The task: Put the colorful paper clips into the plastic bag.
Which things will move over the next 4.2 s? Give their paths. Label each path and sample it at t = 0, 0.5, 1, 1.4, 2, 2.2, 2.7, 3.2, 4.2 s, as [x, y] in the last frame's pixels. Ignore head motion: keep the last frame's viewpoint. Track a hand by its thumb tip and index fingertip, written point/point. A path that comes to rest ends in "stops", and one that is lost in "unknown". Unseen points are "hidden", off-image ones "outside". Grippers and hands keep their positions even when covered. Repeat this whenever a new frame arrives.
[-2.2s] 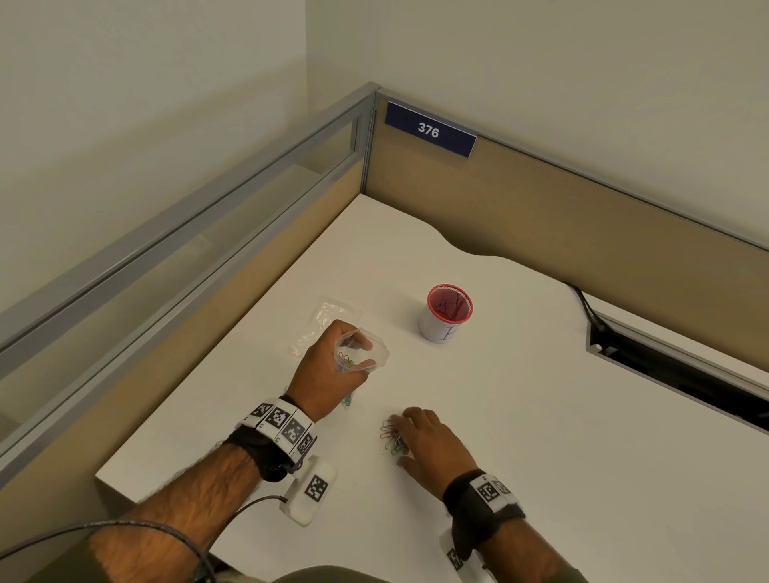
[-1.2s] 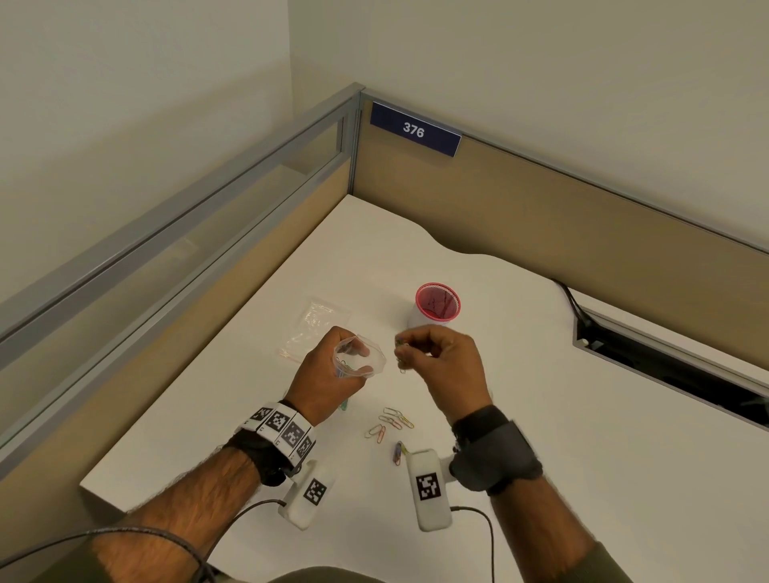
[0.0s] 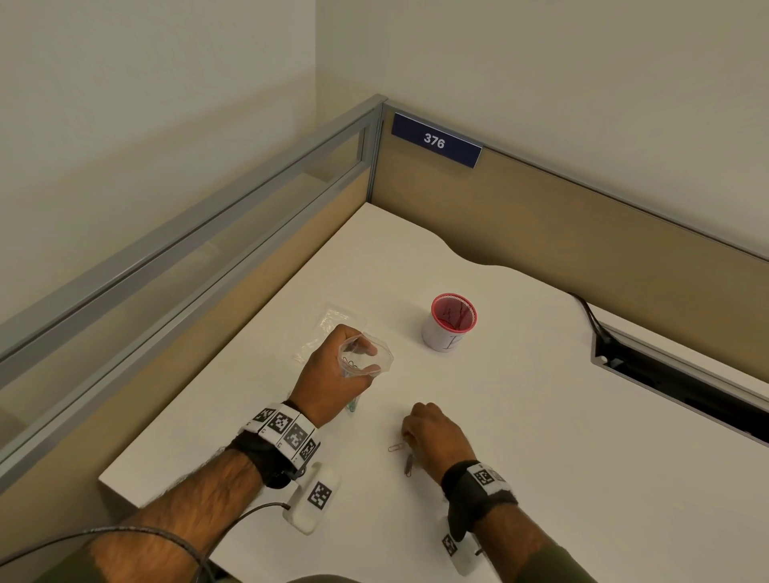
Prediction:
bunch of colorful paper clips: [404, 452] [402, 449] [412, 457] [412, 457] [412, 457] [410, 458] [399, 459] [386, 446] [398, 343]
right hand: [409, 433]/[405, 435] [400, 465]/[408, 450] [426, 429]/[418, 428] [409, 348]/[406, 342] [438, 417]/[431, 409] [425, 444]/[421, 445] [401, 468]/[410, 458] [389, 446]/[394, 441] [401, 331]/[400, 327]

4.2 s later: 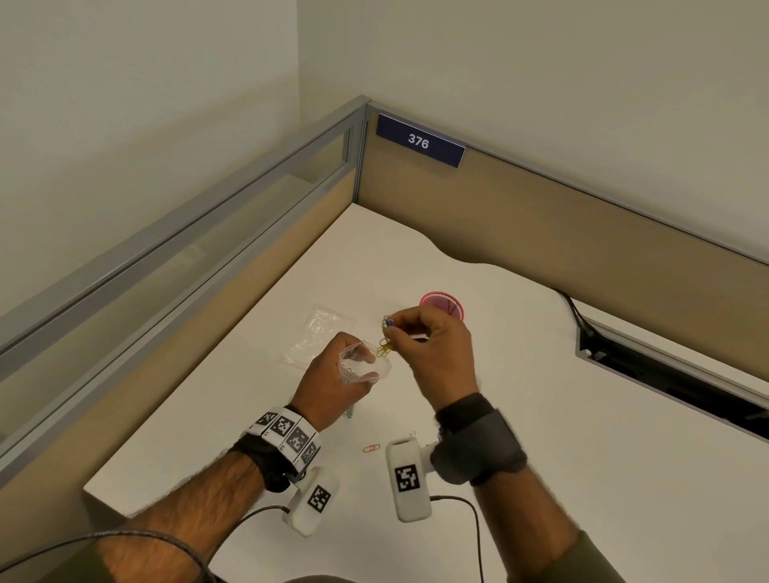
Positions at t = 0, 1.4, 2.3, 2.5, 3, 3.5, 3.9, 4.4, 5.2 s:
clear plastic zip bag: [362, 365] [353, 359] [355, 360] [356, 361] [356, 361] [363, 364] [358, 362] [356, 363] [381, 372]
left hand: [374, 378]/[367, 353] [364, 372]/[355, 349] [364, 371]/[356, 350] [365, 373]/[357, 351] [366, 373]/[358, 350] [374, 376]/[366, 351] [368, 375]/[360, 351] [366, 374]/[358, 351] [402, 385]/[393, 360]
right hand: [389, 329]/[387, 325] [417, 440]/[408, 437] [411, 448]/[412, 438] [411, 449]/[413, 441] [417, 410]/[405, 401] [396, 352]/[392, 348] [406, 443]/[410, 439] [404, 446]/[407, 438] [394, 355]/[392, 342]

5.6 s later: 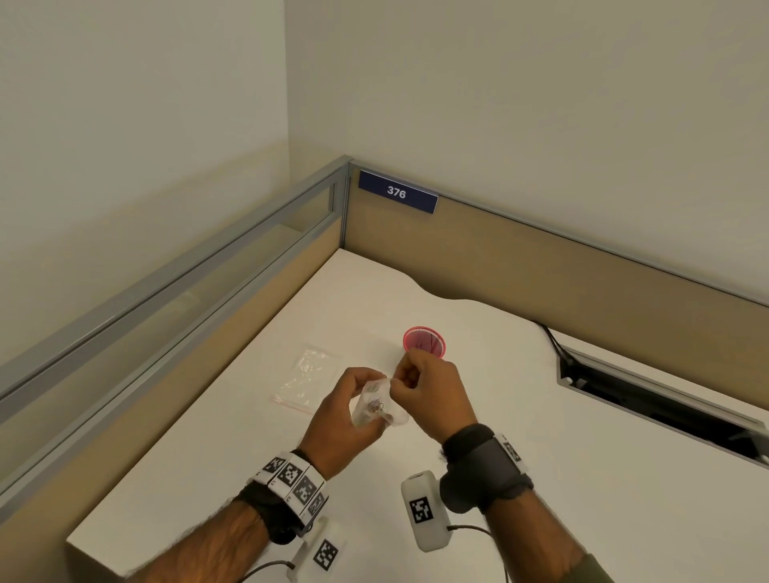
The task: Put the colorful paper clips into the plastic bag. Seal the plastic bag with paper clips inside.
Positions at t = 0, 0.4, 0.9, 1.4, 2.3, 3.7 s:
clear plastic zip bag: [377, 405] [390, 403] [378, 402] [407, 414] [398, 423] [379, 405]
left hand: [386, 418]/[379, 379] [375, 386]/[379, 383] [370, 374]/[382, 374] [397, 395]/[397, 377] [403, 401]/[401, 400] [360, 379]/[378, 415]
right hand: [396, 381]/[397, 382] [422, 376]/[423, 380] [410, 400]/[411, 393] [420, 396]/[422, 395] [411, 398]/[412, 397] [418, 404]/[413, 400]

